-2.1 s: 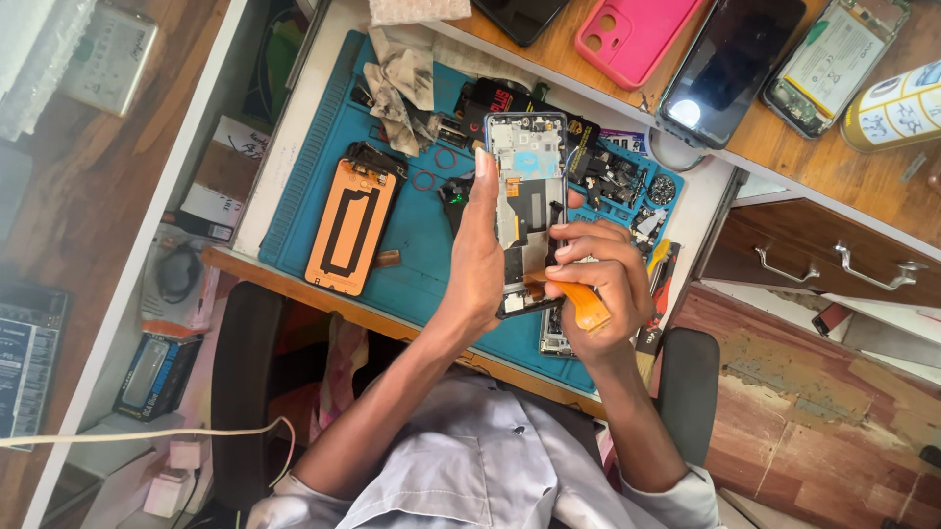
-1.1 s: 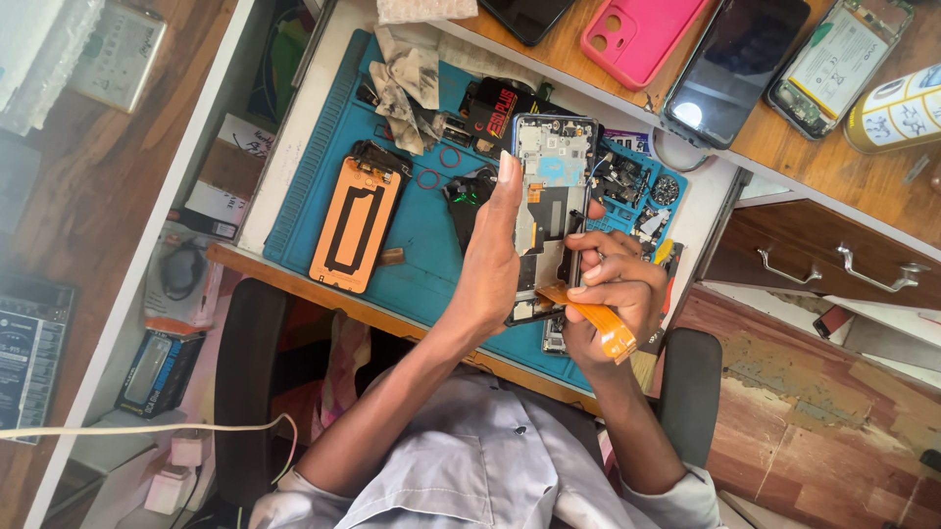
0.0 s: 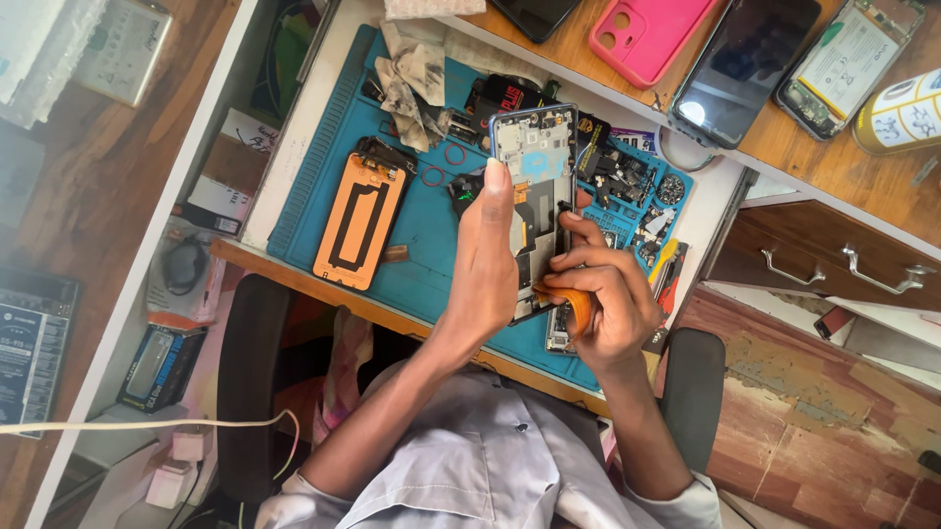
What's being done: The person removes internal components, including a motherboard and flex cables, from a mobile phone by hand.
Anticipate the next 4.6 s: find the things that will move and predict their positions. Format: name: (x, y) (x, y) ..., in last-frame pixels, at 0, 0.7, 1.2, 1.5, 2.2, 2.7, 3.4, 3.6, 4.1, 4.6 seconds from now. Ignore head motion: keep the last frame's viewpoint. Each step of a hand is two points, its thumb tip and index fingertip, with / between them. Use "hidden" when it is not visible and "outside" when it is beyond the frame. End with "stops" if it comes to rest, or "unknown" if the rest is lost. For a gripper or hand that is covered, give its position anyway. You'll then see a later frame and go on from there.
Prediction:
phone midframe with blue sticker: (535, 209) (487, 184) outside outside outside stops
orange and black flex cable: (576, 306) (616, 286) (559, 287) (566, 282) (613, 306) (591, 339) (620, 316) (622, 316) (614, 305) (563, 304)
phone chassis with motherboard and cameras: (560, 329) (560, 329) (560, 329) (560, 329) (560, 329) (560, 329) (610, 295) (617, 290) (592, 277) (562, 259)
left hand: (487, 173)/(563, 189) (420, 135)/(527, 150) outside outside (591, 308)/(619, 276) (596, 312)/(598, 306) (589, 304)/(569, 265) (592, 296)/(577, 265) (571, 284)/(555, 251) (552, 276)/(535, 203)
right hand: (551, 305)/(557, 266) (594, 264)/(587, 257) (550, 275)/(536, 259) (563, 269)/(543, 252) (586, 301)/(586, 266) (597, 341)/(585, 335) (620, 320)/(626, 323) (622, 317)/(624, 324) (619, 316)/(616, 314) (574, 299)/(580, 281)

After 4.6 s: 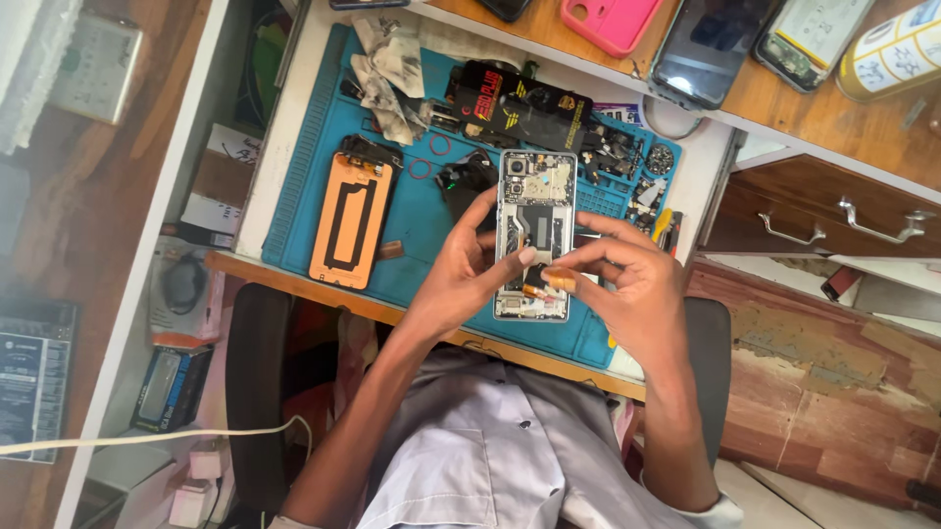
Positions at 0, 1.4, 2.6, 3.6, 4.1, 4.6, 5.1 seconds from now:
orange and black flex cable: (545, 282) (545, 272) (548, 274) (543, 259) (558, 272) (579, 292) (558, 259)
left hand: (532, 255)/(511, 184) (530, 291)/(498, 167) (528, 266)/(494, 159) (527, 304)/(507, 170) (544, 302)/(503, 170) (543, 311)/(501, 169) (537, 284)/(496, 160)
right hand: (556, 276)/(561, 257) (554, 272)/(551, 250) (554, 292)/(549, 250) (552, 235)/(569, 209) (581, 245)/(587, 234) (616, 246)/(622, 239) (574, 226)/(580, 217)

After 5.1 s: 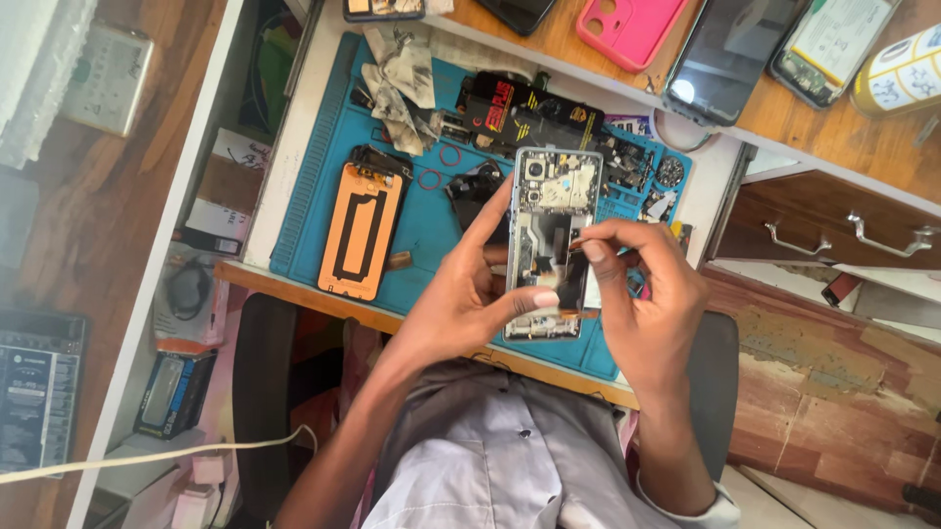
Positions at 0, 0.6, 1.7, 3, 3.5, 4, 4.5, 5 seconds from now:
orange and black flex cable: (572, 276) (563, 275) (562, 276) (565, 277) (560, 274) (554, 259) (559, 287) (558, 284)
phone chassis with motherboard and cameras: (551, 242) (556, 262) (552, 264) (553, 265) (547, 263) (542, 251) (556, 263) (554, 260)
left hand: (551, 301)/(511, 177) (553, 305)/(523, 189) (541, 296)/(520, 192) (556, 299)/(527, 191) (549, 294)/(521, 190) (539, 283)/(515, 179) (534, 298)/(517, 188) (535, 297)/(515, 187)
right hand: (589, 245)/(594, 236) (568, 252)/(576, 230) (565, 244)/(581, 227) (571, 244)/(580, 232) (575, 270)/(564, 234) (570, 259)/(562, 234) (586, 251)/(598, 184) (582, 242)/(592, 186)

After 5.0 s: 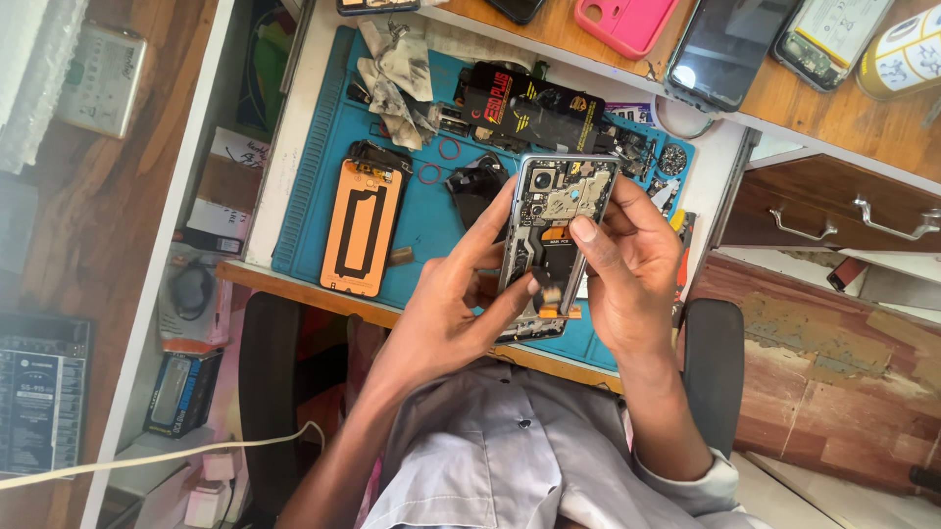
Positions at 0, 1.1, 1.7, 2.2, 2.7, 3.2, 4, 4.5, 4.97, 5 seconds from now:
orange and black flex cable: (556, 272) (546, 243) (553, 263) (542, 266) (540, 265) (542, 261) (524, 253) (531, 249) (515, 249) (515, 250)
phone chassis with motherboard and cameras: (551, 247) (534, 235) (544, 241) (539, 241) (535, 243) (537, 243) (519, 233) (523, 233) (512, 227) (510, 227)
left hand: (532, 285)/(510, 173) (523, 264)/(489, 162) (533, 272)/(501, 167) (535, 281)/(509, 178) (536, 284)/(504, 172) (538, 270)/(512, 182) (526, 252)/(492, 172) (525, 276)/(486, 168) (522, 237)/(481, 167) (522, 236)/(480, 166)
right hand: (580, 228)/(589, 170) (565, 251)/(588, 166) (547, 240)/(555, 177) (545, 224)/(546, 185) (538, 239)/(538, 183) (542, 225)/(539, 192) (528, 288)/(528, 200) (530, 289)/(521, 211) (524, 295)/(515, 210) (524, 295)/(515, 209)

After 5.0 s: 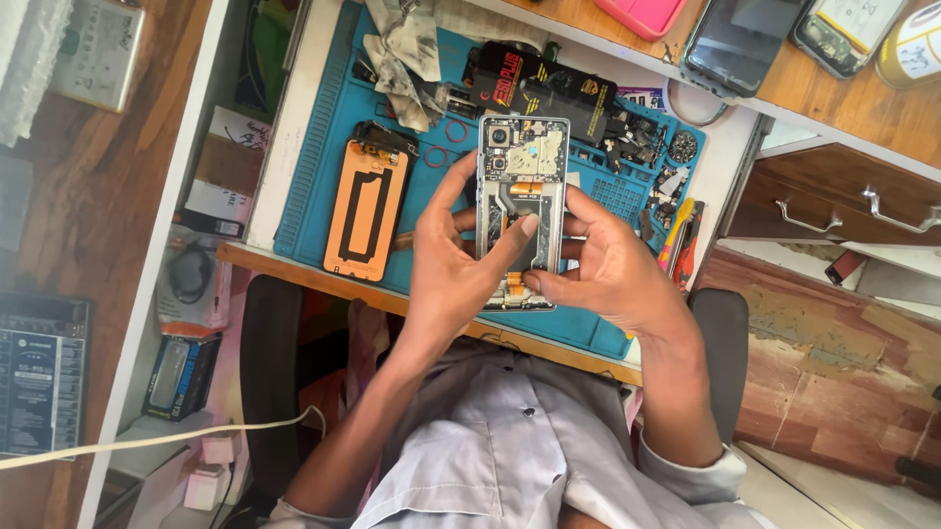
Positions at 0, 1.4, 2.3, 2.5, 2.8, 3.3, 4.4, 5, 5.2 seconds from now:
orange and black flex cable: (525, 235) (421, 187) (433, 190) (453, 187) (499, 193) (500, 195) (410, 185) stops
phone chassis with motherboard and cameras: (520, 212) (408, 175) (413, 175) (434, 171) (479, 169) (480, 174) (387, 171) stops
thin white antenna wire: hidden (524, 164) (534, 198) (590, 164) (534, 192) (533, 195) (573, 151) stops
black inner cover plate: (476, 164) (476, 164) (476, 164) (476, 164) (476, 164) (476, 164) (476, 164) (588, 181) (553, 252)
left hand: (533, 221)/(490, 148) (429, 187)/(318, 123) (449, 195)/(427, 178) (470, 199)/(444, 174) (513, 214)/(496, 184) (513, 217)/(500, 191) (427, 200)/(408, 173) stops
right hand: (533, 282)/(524, 194) (618, 226)/(621, 201) (548, 237)/(554, 235) (583, 235)/(577, 230) (552, 258)/(552, 249) (553, 251)/(555, 238) (539, 217)/(560, 189) (602, 212)/(601, 214) (581, 265)/(582, 260)

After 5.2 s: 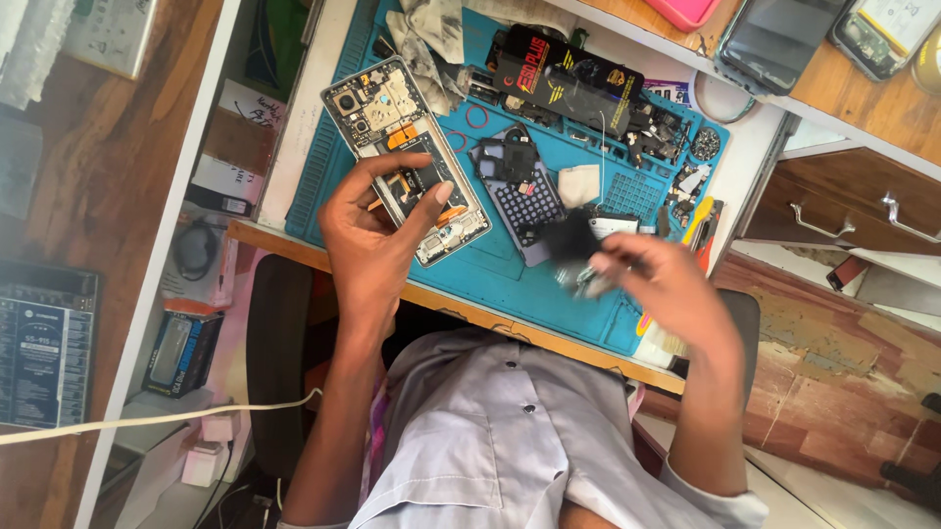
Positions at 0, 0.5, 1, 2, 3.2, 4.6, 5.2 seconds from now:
orange and black flex cable: (426, 176) (412, 175) (387, 173) (350, 167) (376, 157) (374, 161) (430, 69)
phone chassis with motherboard and cameras: (406, 160) (392, 161) (366, 163) (334, 160) (360, 148) (359, 154) (425, 65)
black inner cover plate: (575, 250) (526, 280) (518, 242) (508, 191) stops
left hand: (447, 189)/(425, 160) (434, 189)/(412, 161) (408, 185)/(382, 157) (370, 177)/(347, 150) (396, 168)/(377, 137) (396, 171)/(376, 140) (441, 96)/outside
right hand: (595, 262)/(595, 257) (549, 277)/(559, 253) (553, 250)/(555, 234) (538, 218)/(553, 212) (470, 4)/outside (437, 21)/(435, 12) (461, 8)/outside

